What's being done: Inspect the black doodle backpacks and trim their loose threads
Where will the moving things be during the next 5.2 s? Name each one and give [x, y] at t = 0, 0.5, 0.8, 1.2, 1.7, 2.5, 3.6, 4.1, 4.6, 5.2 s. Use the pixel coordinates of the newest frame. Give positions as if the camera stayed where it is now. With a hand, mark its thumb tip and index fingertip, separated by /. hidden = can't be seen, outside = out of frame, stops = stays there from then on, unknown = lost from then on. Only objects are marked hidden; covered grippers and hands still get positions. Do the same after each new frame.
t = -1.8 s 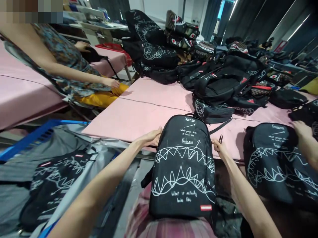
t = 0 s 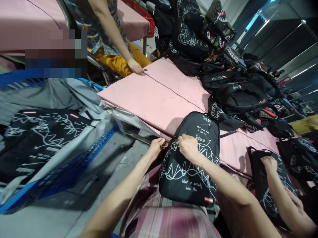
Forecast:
black backpack with white doodles: [191, 159] [197, 161] [209, 163] [200, 161] [199, 161] [195, 161] [194, 164] [195, 163] [195, 166] [193, 165]
small thread snips: [212, 147] [233, 153] [245, 160] [230, 177] [222, 183] [198, 135] [206, 139] [198, 142] [202, 145] [202, 145]
left hand: [168, 141]/[162, 145] [202, 115]/[199, 112] [192, 172]/[198, 178] [176, 173]/[178, 176] [208, 141]/[209, 139] [200, 157]/[198, 157] [187, 149]/[193, 143] [186, 146]/[191, 138] [188, 151]/[191, 148] [185, 153]/[191, 150]
right hand: [180, 141]/[180, 142] [228, 151]/[225, 149] [242, 157]/[236, 155] [225, 177]/[221, 172] [217, 184]/[215, 180] [198, 138]/[195, 135] [208, 141]/[208, 139] [196, 142]/[195, 141] [200, 147]/[200, 146] [201, 146]/[200, 145]

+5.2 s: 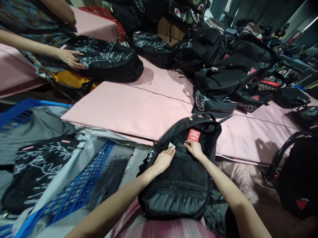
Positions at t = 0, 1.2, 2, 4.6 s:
black backpack with white doodles: [179, 168] [183, 168] [184, 160] [174, 160]
small thread snips: [187, 143] [225, 151] [219, 165] [200, 184]
left hand: [167, 157]/[175, 151] [171, 134]/[174, 132] [214, 167]/[215, 163] [184, 218]/[193, 217]
right hand: [186, 144]/[185, 143] [219, 149]/[215, 145] [218, 163]/[215, 164] [197, 185]/[195, 181]

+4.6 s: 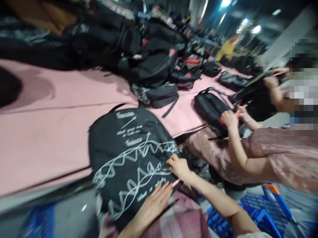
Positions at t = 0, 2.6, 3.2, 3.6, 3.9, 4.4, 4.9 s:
black backpack with white doodles: [134, 165] [133, 156] [129, 168] [138, 159] [141, 157] [146, 156] [116, 78]
small thread snips: [170, 166] [186, 137] [175, 153] [171, 139] [168, 137] [169, 137] [193, 119]
left hand: [166, 201]/[174, 193] [94, 179]/[97, 185] [119, 115]/[122, 112] [164, 121]/[162, 121] [164, 122]/[157, 121] [161, 116]/[149, 116] outside
right hand: [168, 168]/[165, 166] [182, 133]/[183, 143] [171, 152]/[169, 157] [167, 137]/[168, 136] [166, 134]/[165, 138] [163, 136]/[164, 138] [185, 119]/[184, 107]

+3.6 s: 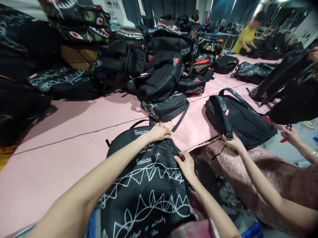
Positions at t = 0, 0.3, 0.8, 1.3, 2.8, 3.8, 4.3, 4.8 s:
black backpack with white doodles: [145, 185] [148, 183] [145, 194] hidden [41, 176] [101, 142] [92, 141] [88, 140]
small thread snips: [181, 157] [178, 155] [174, 163] [185, 183] [105, 195] [112, 205] [116, 209] [115, 203]
left hand: [172, 138]/[170, 136] [173, 138]/[166, 136] [163, 139]/[152, 139] unknown
right hand: [176, 156]/[178, 153] [175, 152]/[175, 157] [167, 164]/[169, 165] [170, 184]/[167, 164] [108, 193]/[88, 202] [111, 215]/[112, 210] [107, 230]/[100, 202] [114, 203]/[115, 195]

